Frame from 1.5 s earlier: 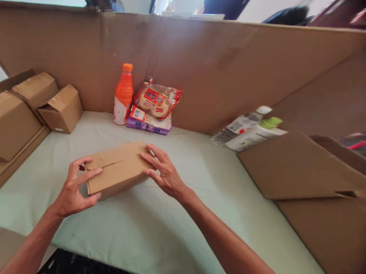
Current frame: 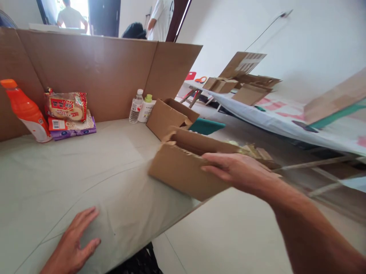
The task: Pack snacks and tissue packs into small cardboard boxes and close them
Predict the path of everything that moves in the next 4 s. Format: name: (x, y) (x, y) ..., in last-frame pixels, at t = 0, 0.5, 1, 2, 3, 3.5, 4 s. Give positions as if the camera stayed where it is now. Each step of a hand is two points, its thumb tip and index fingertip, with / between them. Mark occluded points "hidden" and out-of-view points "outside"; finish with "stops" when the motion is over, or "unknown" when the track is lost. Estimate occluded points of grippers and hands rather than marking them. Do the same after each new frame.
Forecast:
cardboard box with torn flaps: (192, 164) (55, 216) (45, 191) (59, 190) (34, 198) (31, 199) (52, 196)
clear and red rice cracker bag: (67, 106) (67, 106) (67, 106) (78, 102) (74, 194) (73, 186) (73, 186)
left hand: (94, 236)/(97, 212) (65, 238)/(36, 198) (59, 220)/(33, 186) (63, 223)/(37, 188) (64, 222)/(42, 187) (52, 219)/(37, 194) (49, 202)/(37, 180)
right hand: (197, 165)/(197, 166) (90, 237)/(107, 221) (110, 160)/(112, 165) (93, 138)/(88, 135) (83, 191)/(86, 194) (114, 189)/(105, 162) (96, 171)/(89, 151)

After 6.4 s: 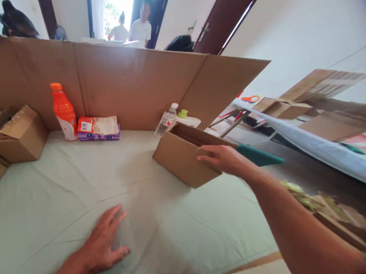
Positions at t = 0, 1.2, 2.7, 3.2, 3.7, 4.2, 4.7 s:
brown cardboard box: (190, 155) (90, 188) hidden (88, 189) (91, 190) (88, 193) (88, 194)
flat orange and white snack packet: (98, 126) (98, 126) (58, 202) (71, 201) (77, 201) (77, 198) (80, 199)
left hand: (123, 249)/(126, 213) (67, 217)/(46, 178) unknown
right hand: (196, 156)/(198, 159) (124, 147)/(132, 161) (79, 180)/(83, 184) (78, 192)/(78, 195) (99, 190)/(101, 192) (91, 204)/(89, 207) (108, 191)/(104, 172)

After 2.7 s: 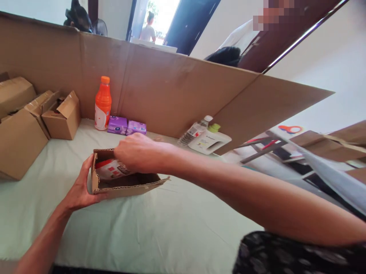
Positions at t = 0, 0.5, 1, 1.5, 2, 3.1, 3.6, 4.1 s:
brown cardboard box: hidden (122, 170) (123, 172) (119, 174) (122, 174) (82, 166) (45, 146) (44, 145)
flat orange and white snack packet: (113, 169) (110, 175) (114, 176) (112, 175) (121, 174) hidden hidden hidden
right hand: (127, 157)/(127, 162) (114, 169)/(111, 172) (133, 173)/(131, 176) (123, 182)/(118, 186) (153, 172)/(146, 157) (109, 159)/(106, 149) (83, 179)/(81, 172) (80, 181)/(78, 171)

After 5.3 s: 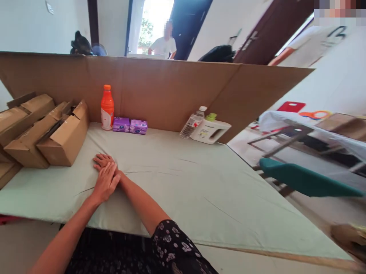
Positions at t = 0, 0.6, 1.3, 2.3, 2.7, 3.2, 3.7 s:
brown cardboard box: (63, 140) (63, 140) (63, 140) (64, 143) (65, 143) (89, 160) (106, 165)
left hand: (118, 177)/(117, 165) (136, 204)/(130, 183) (89, 197)/(89, 185) (59, 148)/(46, 137) (64, 149)/(66, 148) (69, 178)/(75, 174) (79, 175)/(83, 177)
right hand: (94, 167)/(92, 160) (96, 167)/(95, 162) (90, 221)/(88, 200) (90, 236)/(85, 214) (93, 242)/(89, 215) (127, 195)/(114, 189) (103, 154)/(98, 157)

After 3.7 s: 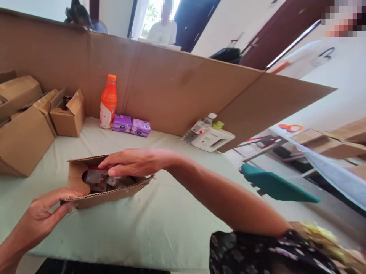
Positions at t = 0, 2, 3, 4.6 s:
brown cardboard box: (109, 181) (63, 148) (51, 144) (42, 152)
flat orange and white snack packet: (104, 180) (139, 123) stops
left hand: (74, 201)/(79, 202) (69, 184)/(60, 167) (49, 162)/(58, 148) (55, 100)/(44, 86)
right hand: (108, 174)/(99, 174) (135, 129)/(132, 123) (61, 110)/(64, 108) (75, 54)/(75, 56)

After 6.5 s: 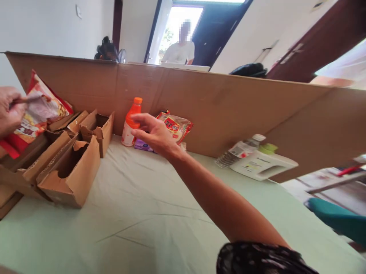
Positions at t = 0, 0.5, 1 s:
red snack bag: hidden (146, 145) (158, 157)
right hand: (132, 133)/(130, 120) (152, 146)/(154, 134) (163, 163)/(163, 159)

